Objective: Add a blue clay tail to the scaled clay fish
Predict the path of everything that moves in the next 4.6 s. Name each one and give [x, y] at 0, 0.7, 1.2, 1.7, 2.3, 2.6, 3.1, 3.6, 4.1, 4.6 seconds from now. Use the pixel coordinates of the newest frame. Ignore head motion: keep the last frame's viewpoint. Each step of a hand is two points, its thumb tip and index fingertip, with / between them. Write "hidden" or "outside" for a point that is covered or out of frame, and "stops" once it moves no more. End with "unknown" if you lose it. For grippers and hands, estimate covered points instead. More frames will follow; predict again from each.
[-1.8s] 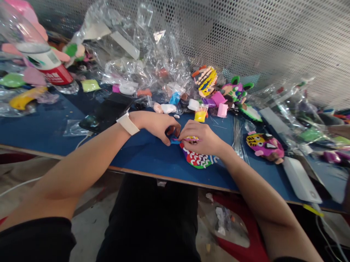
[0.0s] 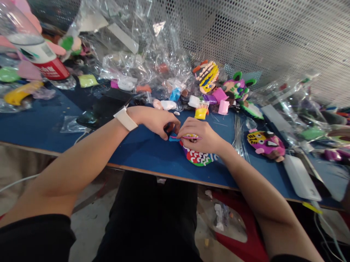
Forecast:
right hand: [182, 138]/[177, 141] [183, 138]/[179, 142] [183, 138]/[179, 141] [182, 139]/[179, 142] [182, 139]/[179, 142] [182, 138]/[178, 142] [181, 139]/[177, 142] [182, 137]/[178, 141] [184, 133]/[181, 135] [184, 133]/[180, 134]

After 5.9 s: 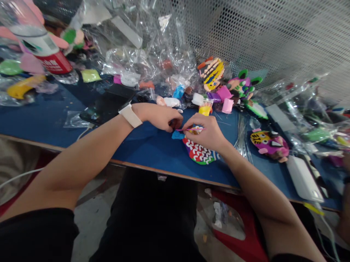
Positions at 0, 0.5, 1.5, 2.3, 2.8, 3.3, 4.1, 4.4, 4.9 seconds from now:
thin pink sculpting tool: [189, 130] [189, 129] [189, 130] [189, 131] [189, 131] [193, 122] [188, 122] stops
right hand: [187, 130]/[184, 132] [188, 131]/[184, 132] [188, 131]/[183, 133] [188, 132]/[185, 133] [188, 131]/[185, 134] [188, 126]/[187, 127] [181, 124]/[181, 134] stops

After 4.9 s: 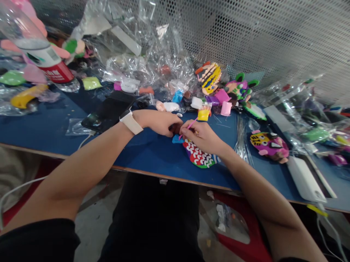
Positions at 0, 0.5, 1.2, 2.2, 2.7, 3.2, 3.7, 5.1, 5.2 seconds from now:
thin pink sculpting tool: [188, 128] [187, 131] [188, 129] [189, 127] [190, 126] [191, 126] [190, 127] [206, 118] [209, 117]
left hand: [171, 135]/[176, 134] [170, 135]/[175, 134] [171, 135]/[176, 134] [170, 135]/[174, 133] [170, 135]/[174, 134] [170, 135]/[175, 134] [171, 135]/[174, 133] [173, 143]/[177, 134] [180, 145]/[180, 134]
right hand: [181, 129]/[181, 136] [180, 129]/[182, 138] [181, 129]/[182, 136] [182, 127]/[183, 134] [183, 126]/[184, 133] [183, 125]/[184, 132] [181, 128]/[182, 135] [192, 117]/[195, 124] [195, 115]/[198, 123]

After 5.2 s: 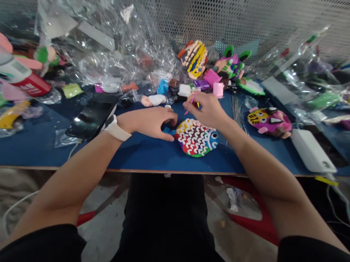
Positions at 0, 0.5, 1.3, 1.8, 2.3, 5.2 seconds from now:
multicolored scaled clay fish: [195, 138] [195, 138] [195, 136] [191, 106] [178, 89] [197, 47]
thin pink sculpting tool: [191, 104] [207, 114] stops
left hand: [172, 139]/[171, 127] [188, 115]/[181, 122] [196, 112]/[185, 125] [177, 87]/[185, 97] [160, 77]/[169, 82] [180, 122]/[182, 122]
right hand: [181, 104]/[187, 112] [200, 111]/[210, 107] [205, 118]/[193, 115] [224, 65]/[201, 87] [195, 85]/[189, 92] [207, 39]/[208, 52]

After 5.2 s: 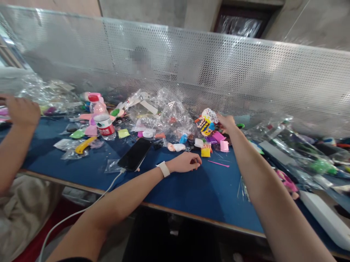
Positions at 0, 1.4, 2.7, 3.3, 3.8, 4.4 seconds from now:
thin silver metal tool: hidden hidden hidden [267, 187] [209, 164] [194, 145]
left hand: [198, 165]/[200, 166] [197, 167]/[198, 169] [197, 165]/[196, 167] [197, 165]/[196, 167] [202, 146]/[202, 144] [194, 139]/[193, 142]
right hand: [216, 114]/[217, 120] [220, 148]/[219, 144] [255, 167]/[256, 172] [257, 166]/[256, 169] [202, 145]/[203, 148] [197, 147]/[196, 149]

